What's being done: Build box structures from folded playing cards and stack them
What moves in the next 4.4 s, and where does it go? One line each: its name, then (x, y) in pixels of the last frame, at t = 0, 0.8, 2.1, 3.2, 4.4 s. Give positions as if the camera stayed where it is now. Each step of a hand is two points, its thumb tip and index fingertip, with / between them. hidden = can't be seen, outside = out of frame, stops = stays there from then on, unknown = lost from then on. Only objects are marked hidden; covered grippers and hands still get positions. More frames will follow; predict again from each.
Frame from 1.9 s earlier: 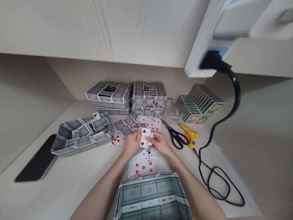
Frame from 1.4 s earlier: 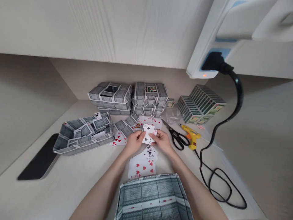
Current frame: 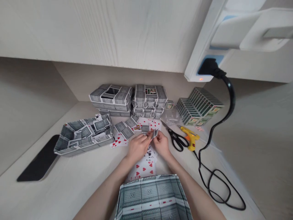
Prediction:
left hand: (150, 142)/(153, 137) (151, 144)/(151, 143) (147, 139)/(147, 140) stops
right hand: (152, 135)/(151, 132) (155, 133)/(154, 134) (152, 135)/(151, 138) (153, 136)/(154, 140) (153, 132)/(152, 131)

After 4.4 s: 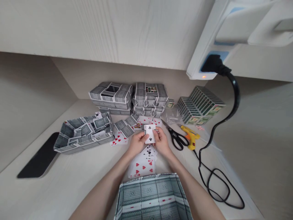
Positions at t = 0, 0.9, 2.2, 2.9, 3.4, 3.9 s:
two of clubs playing card: (150, 134) (148, 137) (146, 138) (145, 139) (145, 142) (145, 144)
red-suit playing card: (156, 131) (153, 134) (150, 139) (150, 140) hidden hidden
left hand: (149, 135)/(149, 140) (145, 133)/(144, 130) (142, 133)/(143, 132) (141, 133)/(144, 133) (141, 134)/(144, 135) (142, 136)/(146, 137)
right hand: (153, 131)/(152, 130) (152, 132)/(150, 132) (150, 134)/(150, 131) (150, 134)/(149, 133) (149, 136)/(149, 135) (149, 133)/(148, 143)

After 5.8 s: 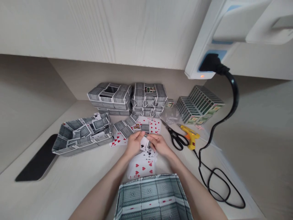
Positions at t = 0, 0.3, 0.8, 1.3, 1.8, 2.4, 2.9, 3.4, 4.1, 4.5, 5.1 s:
two of clubs playing card: (145, 144) (147, 144) (146, 144) (145, 144) (144, 142) (143, 143) (146, 131) (144, 129) (146, 128) (147, 130) (148, 131)
left hand: (145, 132)/(144, 139) (146, 134)/(145, 141) (145, 133)/(143, 142) (146, 132)/(142, 141) (144, 131)/(143, 136) (145, 131)/(143, 137) (147, 133)/(144, 129) (141, 129)/(138, 127) (143, 130)/(142, 127) (144, 130)/(143, 131) (146, 131)/(145, 131)
right hand: (147, 137)/(146, 141) (148, 136)/(150, 144) (147, 136)/(150, 143) (148, 136)/(150, 144) (147, 135)/(147, 142) (147, 137)/(149, 144) (151, 132)/(151, 132) (147, 135)/(148, 138) (146, 136)/(148, 135) (147, 137)/(148, 137) (146, 139)/(149, 138)

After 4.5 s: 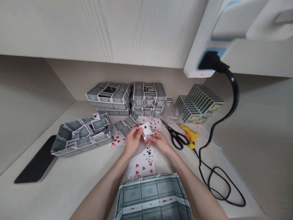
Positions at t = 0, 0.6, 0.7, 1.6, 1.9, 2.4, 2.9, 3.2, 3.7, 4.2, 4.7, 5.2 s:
two of clubs playing card: (146, 130) (147, 131) (148, 131) (146, 133) (147, 134) (146, 135) (146, 136) (146, 138) (146, 139) stops
left hand: (144, 130)/(143, 130) (146, 131)/(145, 131) (146, 131)/(145, 131) (145, 132)/(142, 138) (145, 133)/(146, 137) (142, 133)/(143, 132) (141, 133)/(143, 132) (141, 134)/(144, 134) (141, 135)/(144, 136) (142, 136)/(146, 139) (144, 131)/(147, 132) (144, 130)/(148, 134)
right hand: (147, 137)/(148, 136) (145, 139)/(148, 138) (146, 139)/(148, 138) (150, 133)/(148, 139) (151, 131)/(150, 130) (150, 132)/(149, 132) (149, 134)/(149, 132) (149, 134)/(149, 133) (150, 135)/(147, 133) (147, 135)/(142, 140) (148, 133)/(142, 134) (147, 135)/(142, 134)

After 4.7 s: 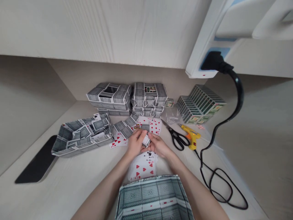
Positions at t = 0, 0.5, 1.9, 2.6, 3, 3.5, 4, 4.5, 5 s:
two of clubs playing card: (146, 141) (145, 141) (145, 142) (146, 133) stops
left hand: (145, 132)/(148, 133) (145, 131)/(148, 134) (146, 132)/(147, 138) (141, 128)/(145, 132) (144, 130)/(142, 138) (144, 132)/(143, 129) (141, 130)/(142, 129) (145, 132)/(145, 126) (145, 133)/(147, 126)
right hand: (148, 133)/(143, 134) (148, 136)/(143, 134) (146, 138)/(143, 140) (149, 133)/(148, 135) (145, 135)/(147, 137) (147, 134)/(147, 133) (150, 134)/(150, 132) stops

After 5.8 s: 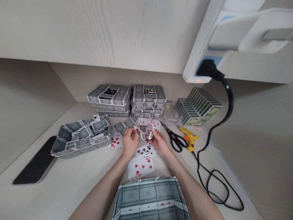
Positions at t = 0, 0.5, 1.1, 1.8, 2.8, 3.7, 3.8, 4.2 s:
two of clubs playing card: (140, 132) (141, 128) (144, 136) (145, 137) (147, 138) stops
left hand: (137, 131)/(137, 131) (139, 131)/(137, 131) (149, 144)/(146, 143) (145, 145)/(144, 147) (151, 144)/(149, 130) stops

